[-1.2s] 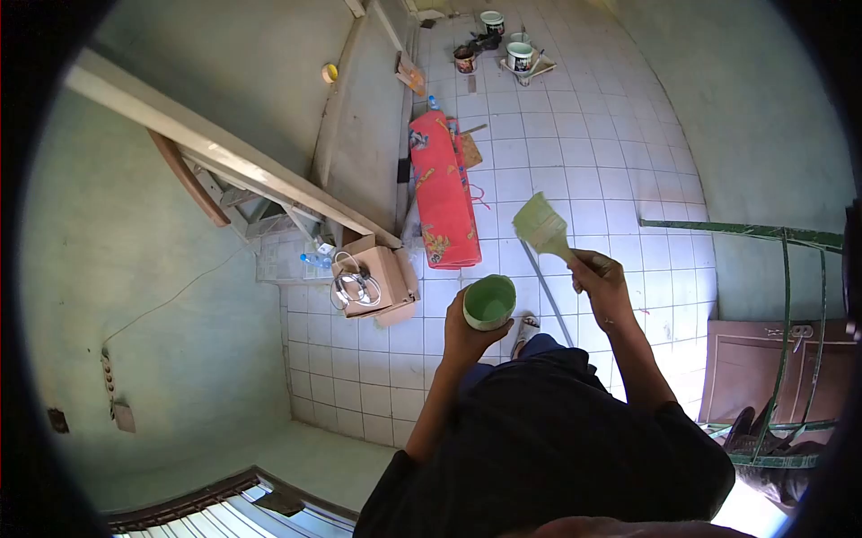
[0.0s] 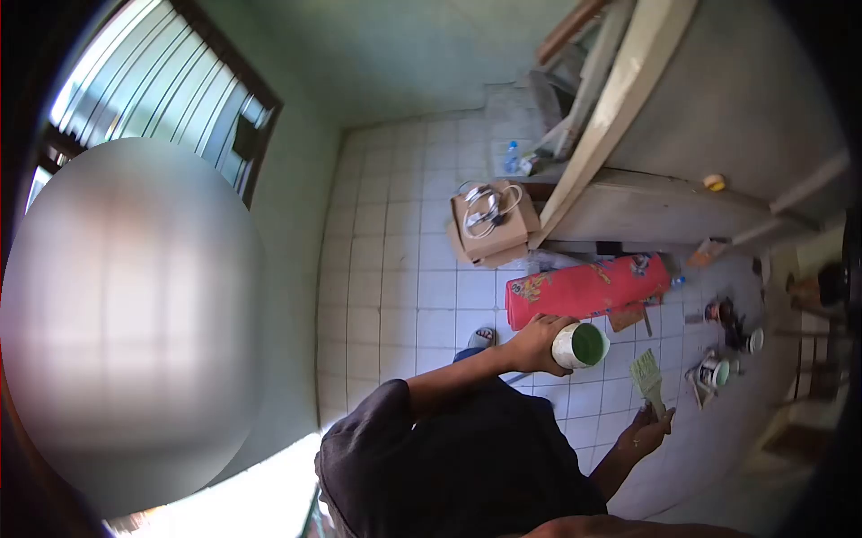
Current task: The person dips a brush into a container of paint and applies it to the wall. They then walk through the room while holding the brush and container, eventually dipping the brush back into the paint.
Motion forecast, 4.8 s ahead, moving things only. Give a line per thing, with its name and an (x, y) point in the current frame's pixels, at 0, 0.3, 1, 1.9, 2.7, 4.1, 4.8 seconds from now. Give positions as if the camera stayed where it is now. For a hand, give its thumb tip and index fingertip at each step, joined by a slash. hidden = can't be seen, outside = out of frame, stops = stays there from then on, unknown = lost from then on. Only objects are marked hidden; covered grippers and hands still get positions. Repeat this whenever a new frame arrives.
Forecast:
small white paint cup: (580, 346) (597, 368) (663, 379) (688, 473) (716, 518) (755, 497) (756, 510)
wide green-stained paintbrush: (652, 387) (672, 376) (696, 435) (688, 514) (715, 534) (761, 506) (761, 517)
left hand: (566, 371)/(579, 325) (593, 398)/(592, 353) (650, 404)/(670, 374) (671, 487)/(690, 472) (706, 527)/(718, 518) (748, 505)/(758, 495) (751, 514)/(759, 510)
right hand: (666, 407)/(661, 404) (698, 387)/(686, 382) (697, 457)/(696, 447) (679, 529)/(680, 522) outside (762, 509)/(751, 513) (762, 517)/(754, 521)

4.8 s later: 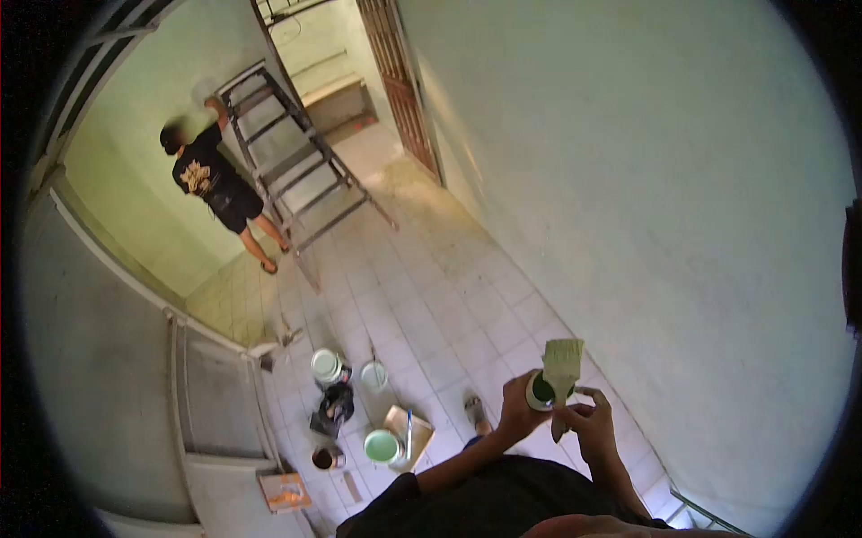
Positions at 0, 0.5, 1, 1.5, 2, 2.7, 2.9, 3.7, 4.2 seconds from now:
small white paint cup: (544, 391) (492, 302) (476, 248) (466, 200) (400, 173) (346, 170) (353, 178) (333, 196) (321, 206)
wide green-stained paintbrush: (560, 378) (492, 278) (476, 222) (461, 165) (414, 138) (367, 131) (357, 143) (320, 178) (312, 198)
left hand: (556, 409)/(542, 373) (504, 321)/(485, 287) (488, 262)/(468, 235) (480, 207)/(458, 193) (412, 175)/(396, 168) (355, 179)/(337, 168) (363, 185)/(342, 178) (346, 190)/(325, 203) (333, 202)/(312, 214)
right hand: (559, 407)/(573, 392) (496, 300)/(507, 304) (479, 233)/(491, 248) (471, 172)/(475, 185) (421, 146)/(422, 154) (379, 125)/(381, 129) (368, 133)/(371, 138) (341, 170)/(332, 165) (333, 188)/(325, 184)

